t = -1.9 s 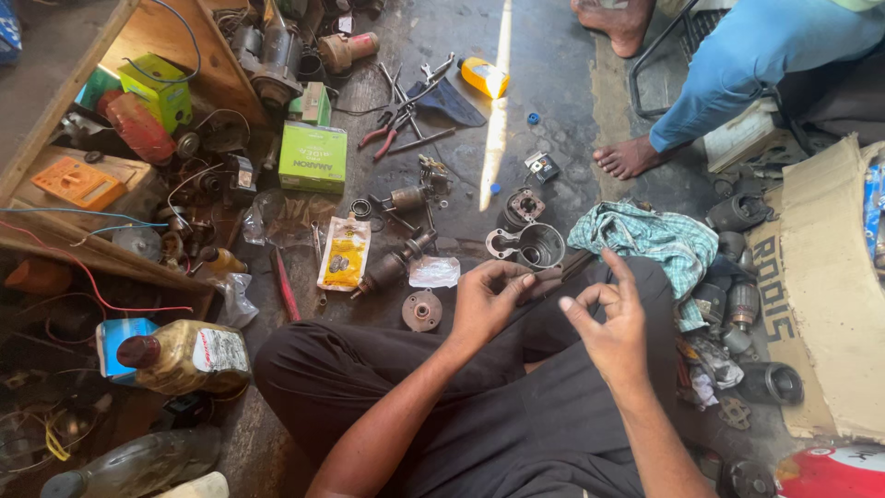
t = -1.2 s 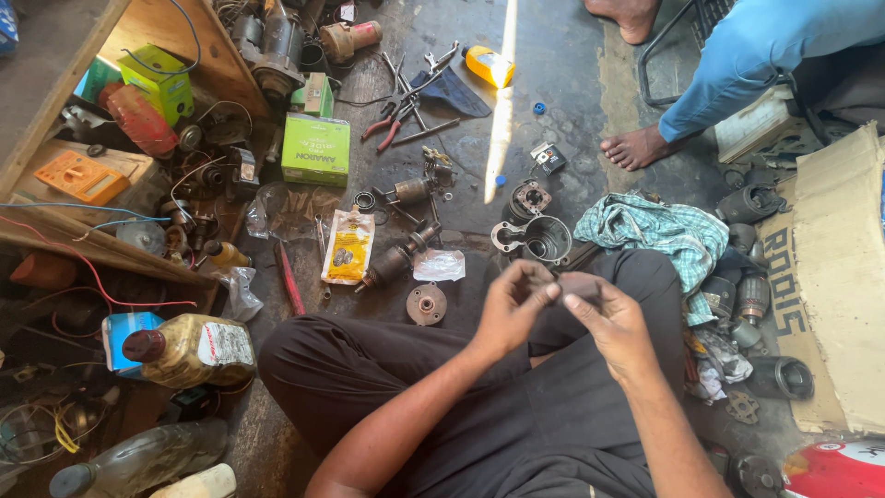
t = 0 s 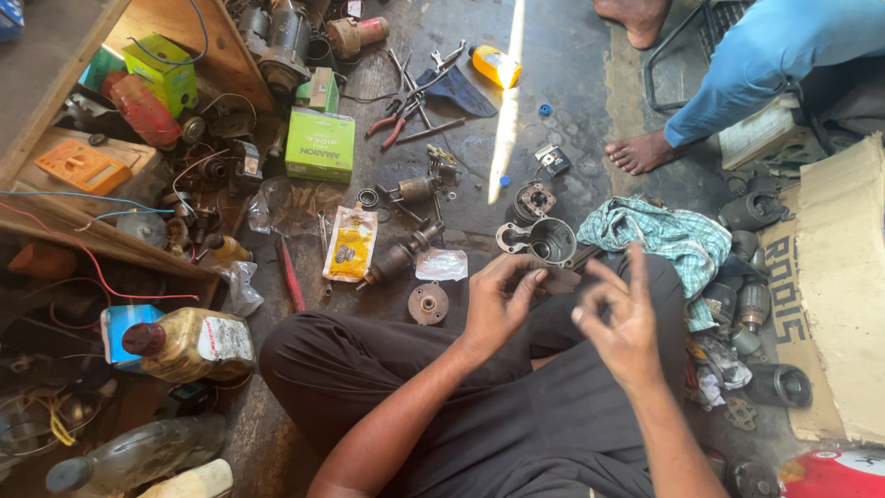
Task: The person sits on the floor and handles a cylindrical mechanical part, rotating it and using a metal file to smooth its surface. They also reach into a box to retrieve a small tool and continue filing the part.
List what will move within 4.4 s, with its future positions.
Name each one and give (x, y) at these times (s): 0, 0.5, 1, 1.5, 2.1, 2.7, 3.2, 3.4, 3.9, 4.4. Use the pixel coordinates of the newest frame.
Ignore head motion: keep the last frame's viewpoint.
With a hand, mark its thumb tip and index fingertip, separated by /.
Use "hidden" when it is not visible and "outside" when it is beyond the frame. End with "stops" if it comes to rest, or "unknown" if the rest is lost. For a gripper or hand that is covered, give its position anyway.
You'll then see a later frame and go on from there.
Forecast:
cylindrical metal motor armature with shaft: (398, 257) (406, 251) (412, 246) (417, 242) (436, 254) (522, 305) (488, 288) (474, 286) (454, 283) (457, 285)
small piece of brown sandpaper: (557, 281) (582, 337) (579, 362) (575, 361) (579, 350) (578, 333) (599, 346) (590, 344) (564, 340) (501, 324)
left hand: (542, 271)/(542, 264) (449, 240)/(457, 231) (435, 253)/(412, 238) (433, 252)/(410, 238) (461, 254)/(439, 241) (526, 350)/(508, 311) (510, 317)/(486, 277) (496, 299)/(487, 275) (473, 281)/(472, 258) (467, 275)/(466, 263)
right hand: (575, 313)/(634, 244) (583, 343)/(582, 331) (582, 362)/(585, 350) (575, 359)/(577, 347) (573, 346)/(573, 331) (579, 345)/(579, 334) (603, 346)/(605, 329) (596, 347)/(597, 331) (567, 340)/(572, 323) (488, 319)/(490, 301)

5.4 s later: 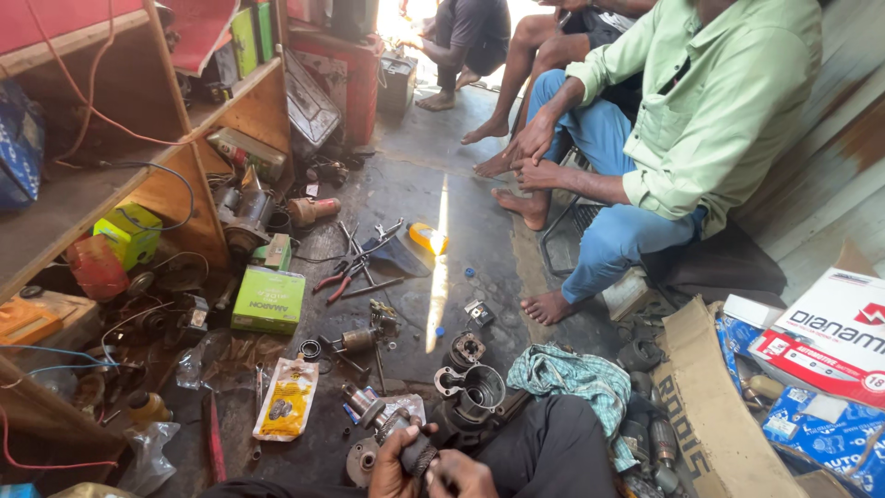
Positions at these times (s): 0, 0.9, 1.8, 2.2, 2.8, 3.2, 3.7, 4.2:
right hand: (434, 471)/(435, 463) (426, 481)/(432, 473) (444, 465)/(439, 455) (435, 462)/(423, 477) (443, 459)/(444, 461) (442, 454)/(428, 468) (437, 460)/(446, 460) (429, 459)/(440, 444)

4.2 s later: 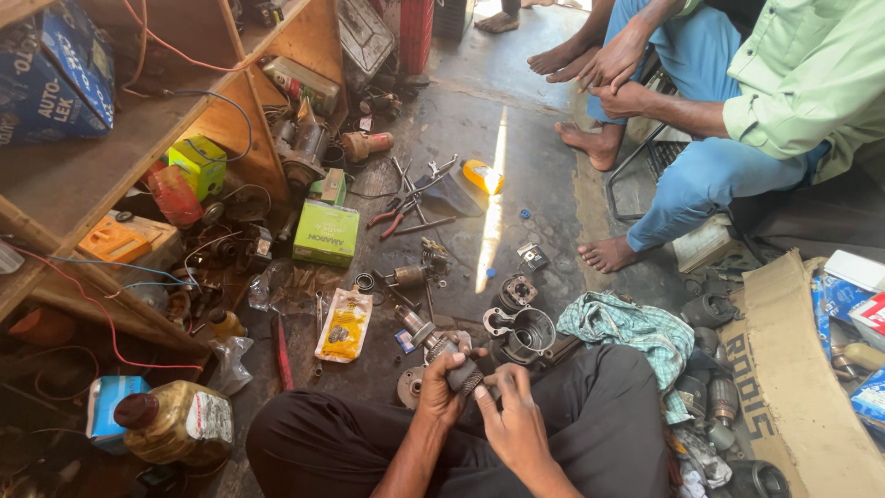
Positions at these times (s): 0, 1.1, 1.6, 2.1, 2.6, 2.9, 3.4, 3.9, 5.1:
cylindrical metal motor armature with shaft: (449, 360) (449, 362) (452, 365) (448, 364) (449, 360) (448, 361) (450, 353) (493, 292) (471, 326)
left hand: (460, 356)/(461, 346) (457, 359)/(460, 344) (461, 365)/(465, 349) (458, 364)/(458, 344) (460, 364)/(461, 344) (458, 363)/(458, 345) (459, 360)/(464, 334) (519, 302)/(517, 281) (487, 330)/(494, 313)
right hand: (480, 391)/(490, 378) (489, 384)/(495, 389) (492, 389)/(496, 393) (487, 386)/(472, 397) (489, 387)/(473, 399) (479, 397)/(483, 396) (495, 383)/(495, 384) (541, 361)/(552, 353) (522, 377)/(527, 382)

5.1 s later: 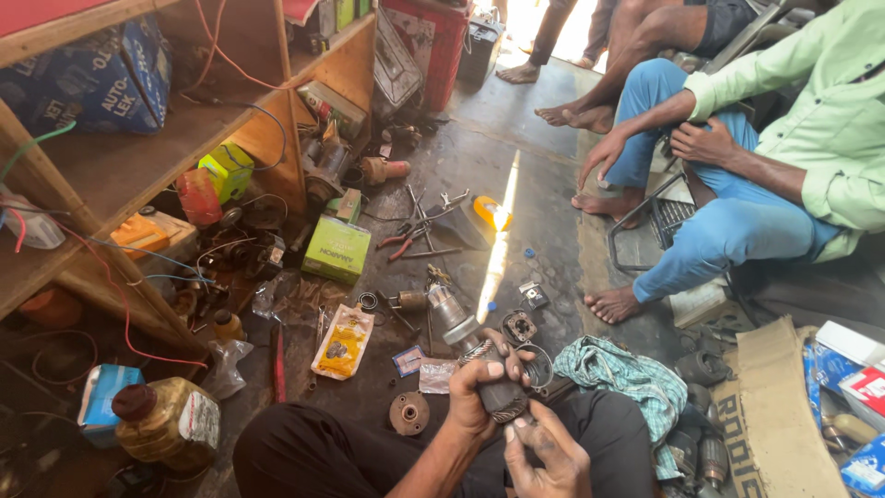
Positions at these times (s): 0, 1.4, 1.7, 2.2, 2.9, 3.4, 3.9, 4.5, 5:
right hand: (524, 418)/(529, 424) (530, 413)/(515, 411) (521, 424)/(529, 431) (517, 435)/(518, 427) (536, 406)/(542, 413) (538, 412)/(544, 418) (537, 416)/(522, 403) (534, 411)/(540, 421) (506, 429)/(515, 427)

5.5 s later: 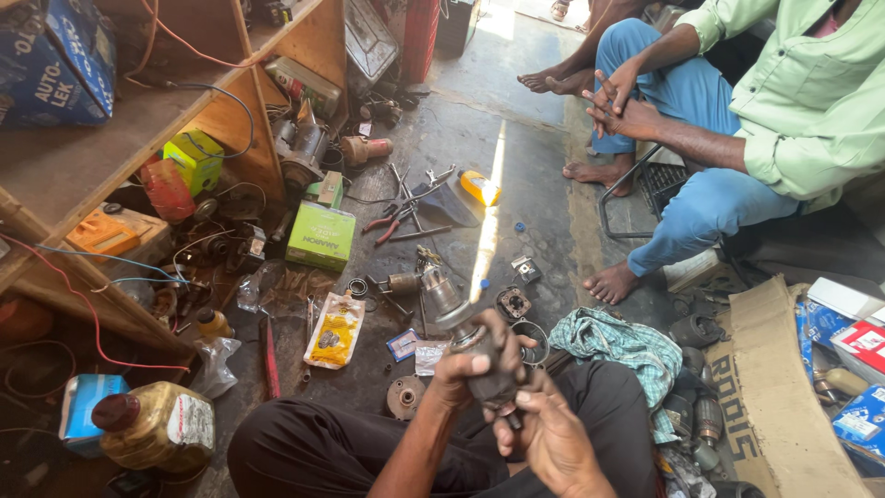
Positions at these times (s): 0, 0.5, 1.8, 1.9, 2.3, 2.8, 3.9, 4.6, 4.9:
left hand: (484, 360)/(500, 343) (485, 343)/(486, 327) (485, 353)/(489, 335) (482, 352)/(490, 335) (484, 354)/(488, 336) (491, 357)/(492, 335) (475, 355)/(478, 335) (480, 357)/(484, 338) (481, 351)/(486, 333)
right hand: (530, 392)/(523, 382) (501, 398)/(510, 398) (514, 400)/(525, 401) (524, 390)/(522, 383) (514, 397)/(526, 401) (531, 388)/(524, 386) (514, 394)/(520, 398) (522, 393)/(522, 397) (524, 391)/(526, 397)

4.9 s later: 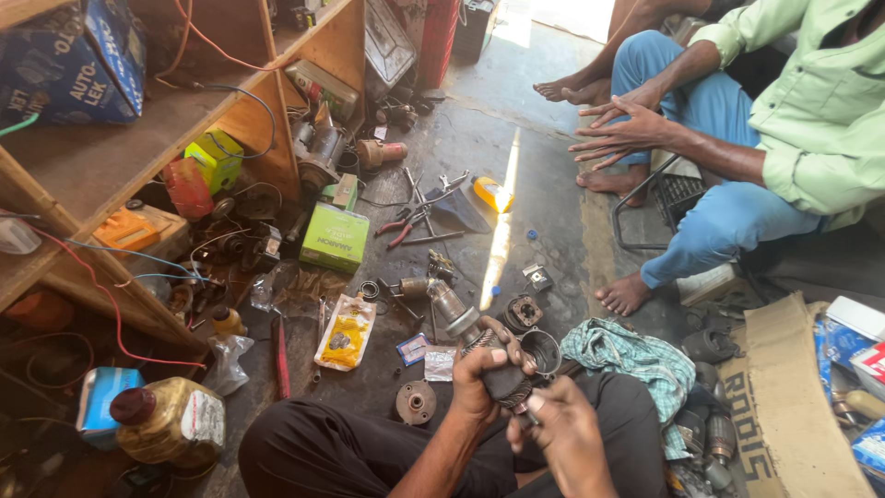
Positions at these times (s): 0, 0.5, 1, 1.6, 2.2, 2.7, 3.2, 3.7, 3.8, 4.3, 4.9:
cylindrical metal motor armature with shaft: (484, 350) (478, 345) (477, 345) (473, 348) (470, 348) (470, 348) (458, 343) (464, 343) stops
left hand: (498, 354)/(502, 336) (493, 353)/(499, 334) (491, 354)/(496, 334) (484, 354)/(490, 333) (481, 355)/(487, 334) (481, 356)/(489, 335) (471, 349)/(478, 331) (474, 347)/(481, 329) stops
right hand: (539, 396)/(541, 402) (526, 395)/(528, 393) (523, 402)/(531, 406) (511, 404)/(524, 391) (525, 386)/(513, 381) (515, 392)/(524, 402) (505, 414)/(513, 411) (499, 399)/(500, 380) (508, 394)/(513, 397) (508, 416)/(514, 412) (510, 398)/(517, 408)

